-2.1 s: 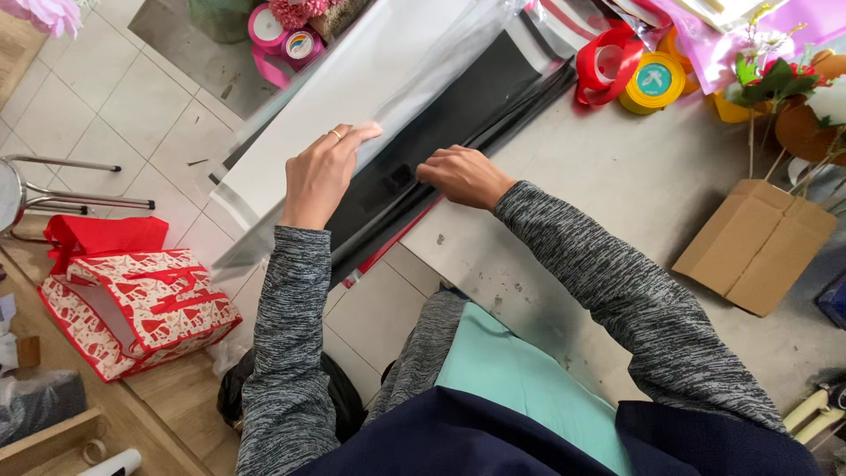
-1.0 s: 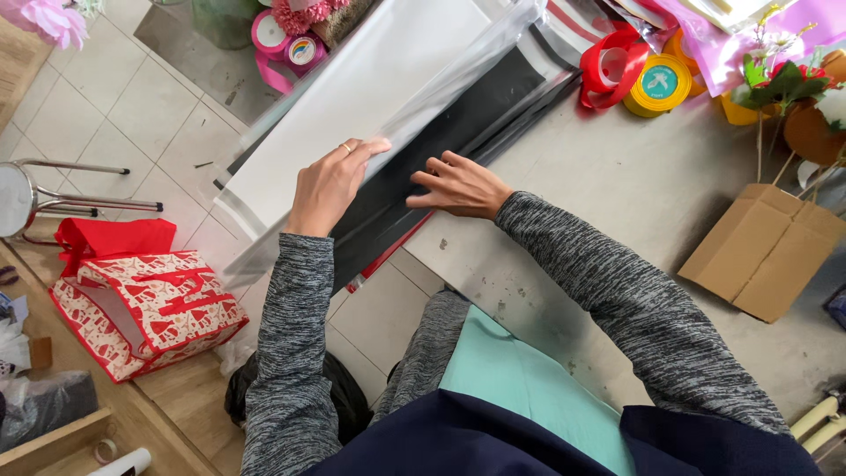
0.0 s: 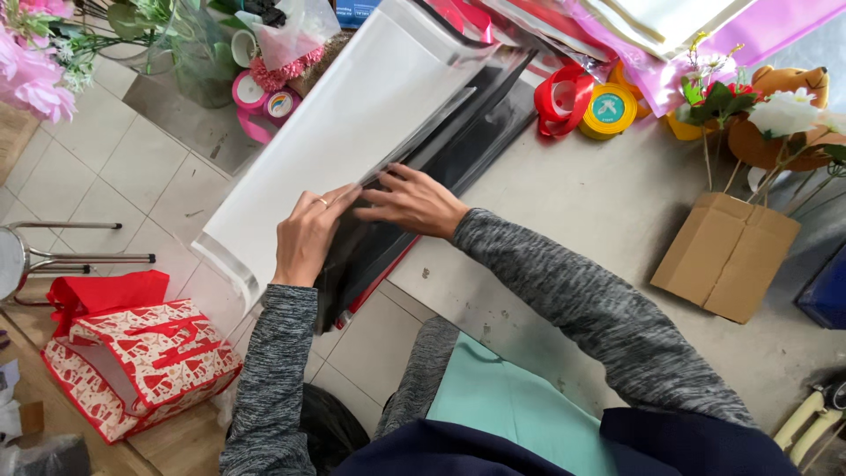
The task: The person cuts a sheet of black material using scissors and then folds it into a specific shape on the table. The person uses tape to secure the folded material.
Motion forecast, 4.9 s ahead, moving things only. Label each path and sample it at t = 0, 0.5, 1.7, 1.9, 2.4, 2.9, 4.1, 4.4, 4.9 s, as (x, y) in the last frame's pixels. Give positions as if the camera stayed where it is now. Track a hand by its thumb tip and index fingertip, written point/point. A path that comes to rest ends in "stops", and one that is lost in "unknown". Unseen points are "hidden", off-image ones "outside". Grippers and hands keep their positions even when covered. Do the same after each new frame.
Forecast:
stack of black wrapping sheets: (430, 172) (489, 215) (523, 280) (524, 293) (500, 307) (494, 325) (503, 295) (510, 273) (533, 233)
stack of white wrapping sheets: (341, 143) (345, 167) (382, 195) stops
cardboard box with artificial flowers: (726, 257) (726, 257) (726, 257) (726, 257) (726, 257) (748, 245) (794, 239) stops
yellow ribbon roll: (608, 110) (608, 110) (608, 110) (608, 110) (608, 110) (608, 110) (612, 89) stops
left hand: (337, 211)/(360, 188) (359, 214)/(372, 202) (394, 387)/(400, 353) (384, 398)/(388, 371) (387, 407)/(380, 394) (381, 395)/(384, 387) (387, 316)/(376, 309) (397, 285)/(387, 268) (387, 200)/(371, 183)
right hand: (381, 201)/(354, 211) (459, 299)/(431, 297) (593, 371)/(545, 347) (606, 375)/(553, 348) (736, 286)/(834, 256) (718, 271)/outside (586, 118)/(648, 68) (605, 124)/(659, 68) (518, 337)/(518, 315)

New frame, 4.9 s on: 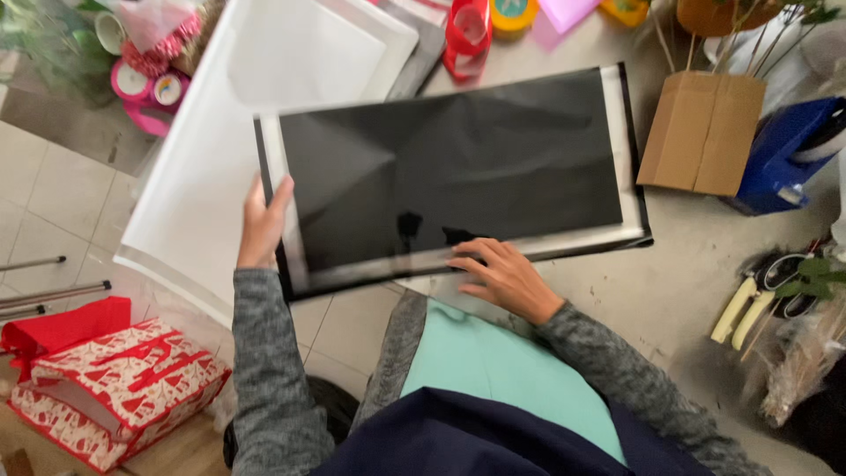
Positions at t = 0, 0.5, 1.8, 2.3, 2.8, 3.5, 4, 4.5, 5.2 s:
stack of black wrapping sheets: (452, 178) (453, 172) (461, 171) (458, 172) (458, 189) (460, 188) (459, 243) stops
left hand: (291, 173)/(275, 158) (415, 258)/(416, 241) (446, 253)/(432, 251) (434, 232)/(440, 238) (439, 235)/(445, 228) (456, 245)/(449, 234) (443, 223)/(447, 223) (439, 216)/(432, 201) (439, 196)/(441, 194)
right hand: (459, 286)/(453, 265) (456, 263)/(462, 263) (456, 252)/(458, 229) (480, 248)/(485, 253) (477, 241)/(488, 226) (486, 236)/(505, 241) (474, 243)/(493, 204) (455, 219)/(451, 190) (457, 197)/(469, 193)

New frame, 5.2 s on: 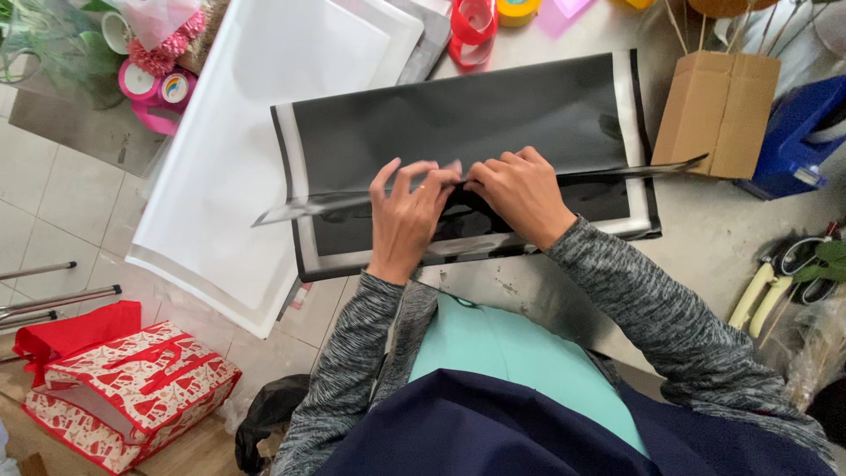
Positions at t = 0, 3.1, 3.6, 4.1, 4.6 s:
black wrapping sheet with pale border: (463, 145) hidden outside (581, 126) (547, 143)
left hand: (451, 181)/(453, 179) (329, 157)/(328, 142) (629, 107)/(645, 112) (389, 176)/(385, 153) (412, 204)/(398, 189)

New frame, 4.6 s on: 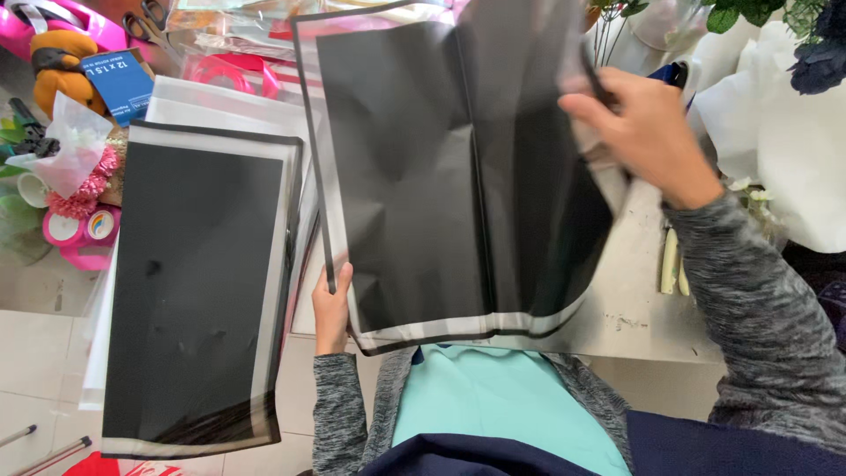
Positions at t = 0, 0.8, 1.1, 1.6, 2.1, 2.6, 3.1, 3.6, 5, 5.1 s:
black wrapping sheet with pale border: (443, 178) (409, 177) (408, 185) (402, 168) (359, 127) (383, 129) (403, 122) (399, 124) (424, 140) (423, 140)
black and white scissors: hidden (702, 217) (702, 217) (702, 217) (702, 217) (702, 217) (702, 217) (727, 202) (696, 273) (690, 266)
leafy sprig with white flowers: hidden (732, 206) (732, 206) (732, 206) (732, 206) (732, 206) (732, 206) (752, 198) (634, 252) (634, 252)
left hand: (347, 263)/(335, 252) (318, 268)/(339, 262) (353, 263)/(346, 251) (327, 251)/(323, 240) (337, 220)/(336, 218) (438, 281)/(465, 281) (459, 238)/(480, 230) (454, 243)/(486, 234) (461, 255)/(489, 243) (459, 258)/(488, 245)
right hand: (561, 102)/(586, 109) (501, 192)/(507, 180) (473, 201)/(493, 186) (473, 153)/(484, 144) (481, 214)/(486, 205) (480, 225)/(476, 214) (683, 219)/(706, 220) (721, 212)/(734, 217) (716, 308)/(699, 294) (702, 306)/(684, 292)

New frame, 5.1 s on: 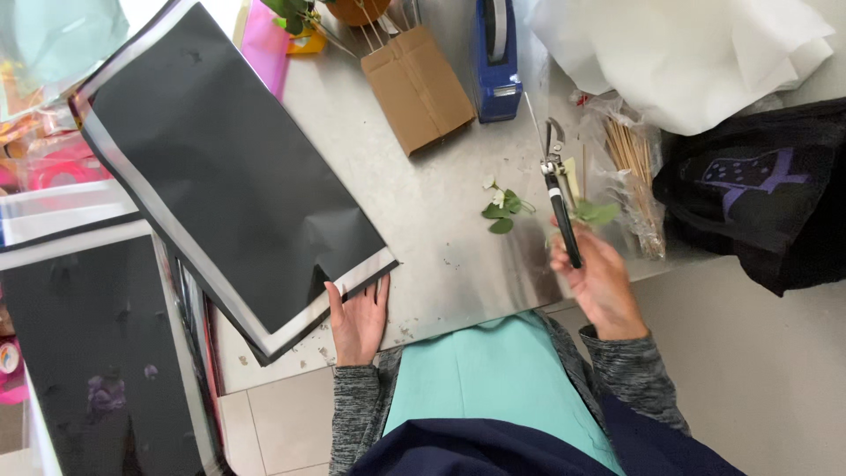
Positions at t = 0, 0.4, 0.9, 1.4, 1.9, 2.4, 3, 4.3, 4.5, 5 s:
black wrapping sheet with pale border: (231, 178) (228, 183) (224, 186) (227, 189) (223, 191) (228, 196) (226, 194) (234, 187) (236, 183) (245, 185)
black and white scissors: (556, 201) (428, 254) (417, 255) (417, 255) (417, 255) (417, 255) (427, 252) (442, 291) (429, 281) (440, 268)
leafy sprig with white flowers: (501, 208) (501, 208) (501, 208) (501, 208) (509, 197) (613, 125) stops
green leafy sprig: (595, 213) (474, 246) (459, 239) (504, 214) (554, 186) (610, 154) stops
left hand: (323, 277)/(355, 252) (322, 277)/(355, 252) (324, 275)/(352, 255) (323, 278)/(352, 255) (317, 279)/(349, 256) (322, 279)/(346, 257) (324, 268)/(340, 256) (337, 250)/(357, 233) (340, 244)/(361, 230) (360, 253)/(374, 241)
right hand: (573, 239)/(556, 230) (474, 256)/(472, 278) (467, 257)/(466, 245) (465, 259)/(467, 257) (523, 193)/(511, 189) (437, 273)/(447, 261) (448, 282)/(455, 251) (480, 279)/(435, 323) (467, 267)/(420, 310) (477, 261)/(429, 299)

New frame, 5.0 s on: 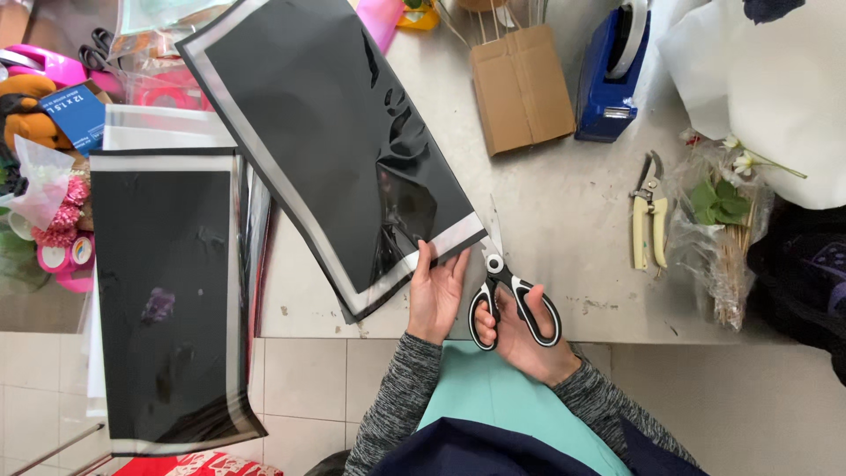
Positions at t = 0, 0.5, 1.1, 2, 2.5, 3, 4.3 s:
black wrapping sheet with pale border: (333, 148) (334, 157) (337, 163) (336, 166) (333, 169) (338, 173) (345, 181)
left hand: (423, 241)/(439, 232) (428, 248)/(445, 239) (430, 252)/(448, 242) (432, 258)/(451, 245) (434, 260)/(455, 249) (433, 266)/(455, 254) (410, 295)/(429, 283)
right hand: (543, 282)/(481, 304) (545, 278)/(486, 303) (542, 288)/(489, 313) (534, 290)/(490, 314) (529, 283)/(485, 307) (520, 275)/(478, 301) (508, 280)/(474, 307)

